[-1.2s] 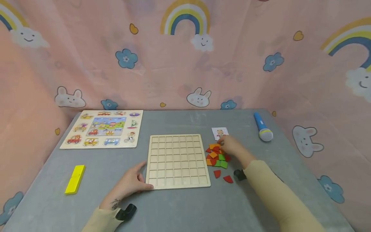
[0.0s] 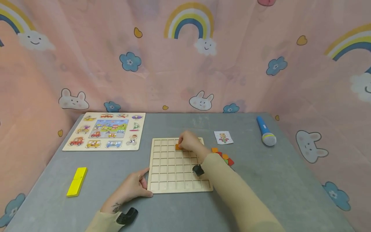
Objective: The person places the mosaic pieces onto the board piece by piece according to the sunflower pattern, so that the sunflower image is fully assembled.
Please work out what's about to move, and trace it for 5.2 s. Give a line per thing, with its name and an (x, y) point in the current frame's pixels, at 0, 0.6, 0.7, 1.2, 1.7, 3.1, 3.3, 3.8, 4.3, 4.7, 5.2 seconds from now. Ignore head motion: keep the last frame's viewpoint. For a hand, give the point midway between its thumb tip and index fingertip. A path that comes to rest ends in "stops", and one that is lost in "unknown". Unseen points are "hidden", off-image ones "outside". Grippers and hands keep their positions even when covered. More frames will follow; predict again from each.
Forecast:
red triangle tile: (211, 154) (211, 154) (211, 154) (210, 154) (202, 147) (171, 148) stops
right hand: (184, 145) (194, 136) (204, 135) (215, 153) (207, 147) (176, 147) (175, 147) (176, 146) (218, 146) (221, 167) (214, 160)

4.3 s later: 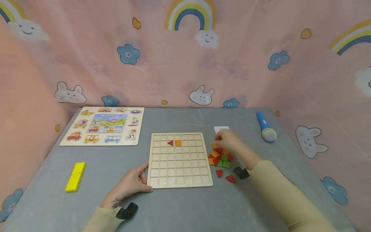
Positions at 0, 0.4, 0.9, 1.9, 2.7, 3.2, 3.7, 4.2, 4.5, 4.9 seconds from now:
red triangle tile: (210, 156) (210, 156) (210, 156) (186, 142) stops
orange round tile: (225, 152) hidden hidden hidden hidden hidden hidden (186, 149) (179, 149) (178, 149)
right hand: (218, 142) (221, 163) (214, 156) (191, 140) (206, 129) (230, 151) (228, 147) (191, 147) (185, 148) (183, 150)

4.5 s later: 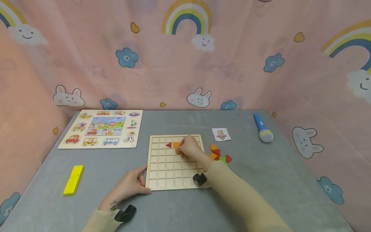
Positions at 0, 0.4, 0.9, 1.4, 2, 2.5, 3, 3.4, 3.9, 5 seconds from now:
orange square tile: (214, 147) (214, 147) (214, 147) hidden hidden (213, 147) (186, 142) (168, 150) stops
right hand: (183, 150) (181, 151) (184, 150) (202, 144) (218, 150) (219, 149) (191, 142) (173, 149) (174, 150) (216, 156)

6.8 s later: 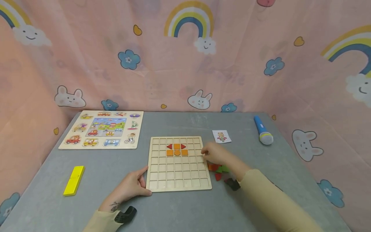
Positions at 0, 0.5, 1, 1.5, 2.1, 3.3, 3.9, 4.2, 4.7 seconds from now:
orange square tile: hidden (210, 165) (177, 158) stops
red triangle tile: hidden hidden hidden hidden hidden (193, 157) (185, 159) stops
right hand: (207, 156) (214, 165) (183, 157) (182, 158) (201, 145) (199, 156) (190, 158) (190, 158) (213, 148)

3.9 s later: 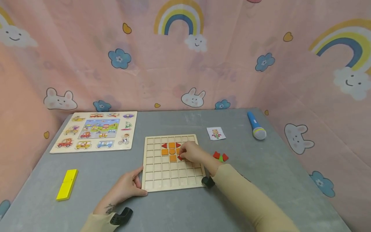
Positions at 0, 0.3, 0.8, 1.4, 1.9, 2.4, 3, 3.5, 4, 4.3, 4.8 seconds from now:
red triangle tile: hidden hidden hidden hidden (187, 146) (162, 149) (165, 159) stops
right hand: (185, 156) (185, 156) (208, 146) (222, 154) (193, 147) (169, 150) (171, 158) (170, 159) (170, 159) (170, 157) (206, 147)

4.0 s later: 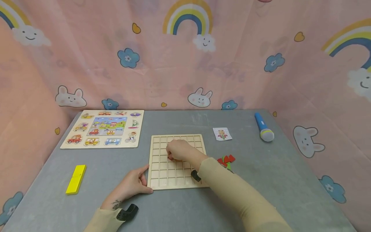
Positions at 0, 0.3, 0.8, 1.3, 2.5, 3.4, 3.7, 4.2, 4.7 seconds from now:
green square tile: hidden hidden hidden (225, 160) (179, 164) stops
green square tile: hidden hidden hidden hidden (228, 169) (228, 169) (228, 169) (202, 163) (180, 172)
right hand: (176, 158) (176, 156) (212, 147) (231, 160) (184, 162) (230, 164) (232, 170) (208, 161) (187, 170)

